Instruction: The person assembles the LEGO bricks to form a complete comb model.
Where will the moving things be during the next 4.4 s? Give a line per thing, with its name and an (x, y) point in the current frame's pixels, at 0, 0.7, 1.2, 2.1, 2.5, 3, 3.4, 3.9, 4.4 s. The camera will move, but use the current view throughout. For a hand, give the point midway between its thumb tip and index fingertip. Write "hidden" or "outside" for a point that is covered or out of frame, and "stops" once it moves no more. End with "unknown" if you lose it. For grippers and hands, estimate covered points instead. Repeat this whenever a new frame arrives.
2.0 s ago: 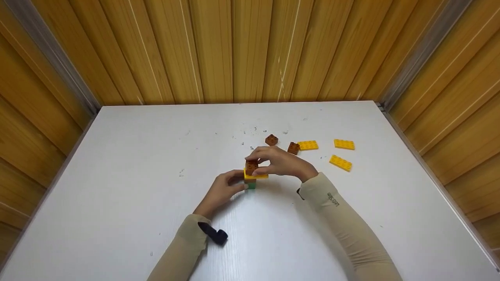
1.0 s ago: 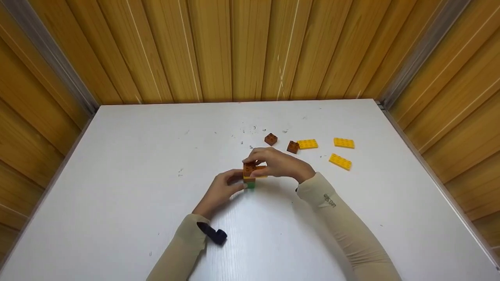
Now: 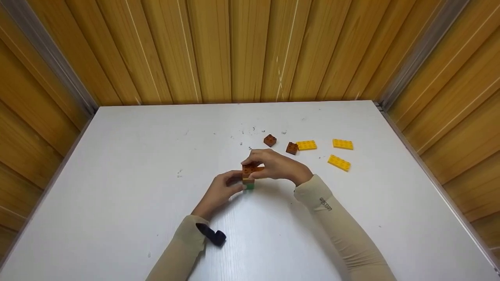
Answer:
right hand: (251, 175) (251, 175) (253, 173) (284, 156) (300, 153) (311, 151) (310, 147) stops

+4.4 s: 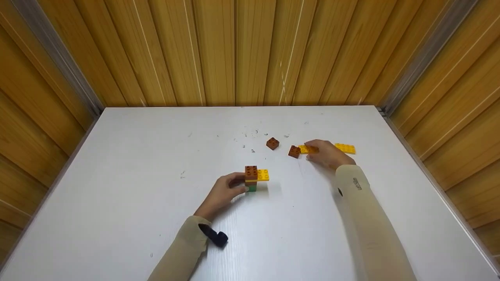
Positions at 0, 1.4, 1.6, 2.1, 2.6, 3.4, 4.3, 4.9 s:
yellow flat plate: (309, 149) (309, 154) (308, 153) (307, 153) (299, 152) (281, 155) (266, 163) (260, 167)
right hand: (310, 153) (311, 158) (310, 157) (308, 155) (300, 155) (279, 159) (266, 168) (261, 172)

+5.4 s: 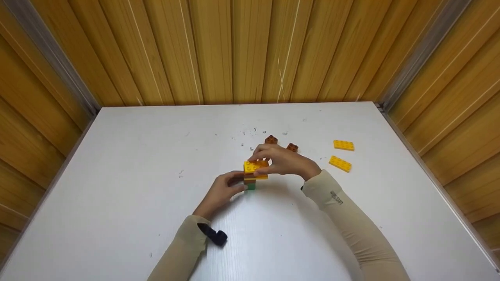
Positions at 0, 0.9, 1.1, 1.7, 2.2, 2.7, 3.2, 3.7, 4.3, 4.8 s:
right hand: (257, 172) (256, 173) (256, 173) (255, 173) (256, 173) (256, 173) (259, 168) (268, 156) (280, 149) (290, 148)

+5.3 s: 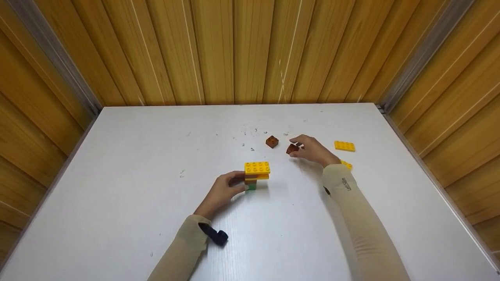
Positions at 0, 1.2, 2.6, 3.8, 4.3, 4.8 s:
brown square brick: (293, 148) (291, 153) (285, 153) (274, 151) (268, 153) (261, 157)
right hand: (294, 150) (293, 156) (287, 155) (275, 155) (270, 157) (263, 161)

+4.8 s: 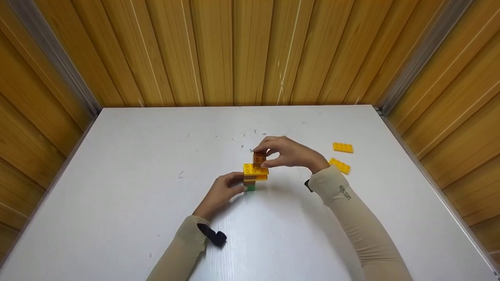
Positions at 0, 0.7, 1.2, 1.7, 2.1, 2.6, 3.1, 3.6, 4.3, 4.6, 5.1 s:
brown square brick: (259, 158) (252, 163) stops
right hand: (262, 163) (255, 167) (254, 169) (254, 168) (254, 169) (253, 169) (254, 170) (254, 169) (272, 150) (287, 143) (307, 145)

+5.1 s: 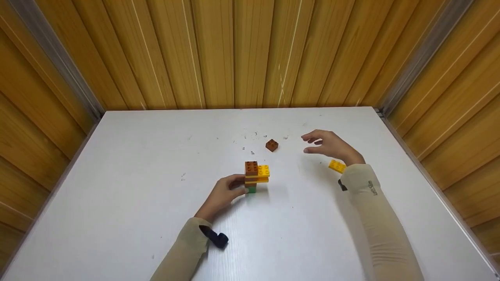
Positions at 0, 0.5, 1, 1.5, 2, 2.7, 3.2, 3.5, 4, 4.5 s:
yellow flat plate: (338, 166) (338, 166) (338, 166) (338, 166) (340, 168) (337, 166) (331, 163) (327, 160) (315, 158) (306, 158)
right hand: (307, 148) (322, 154) (334, 160) (339, 165) (341, 169) (338, 168) (333, 164) (329, 162) (316, 161) (307, 161)

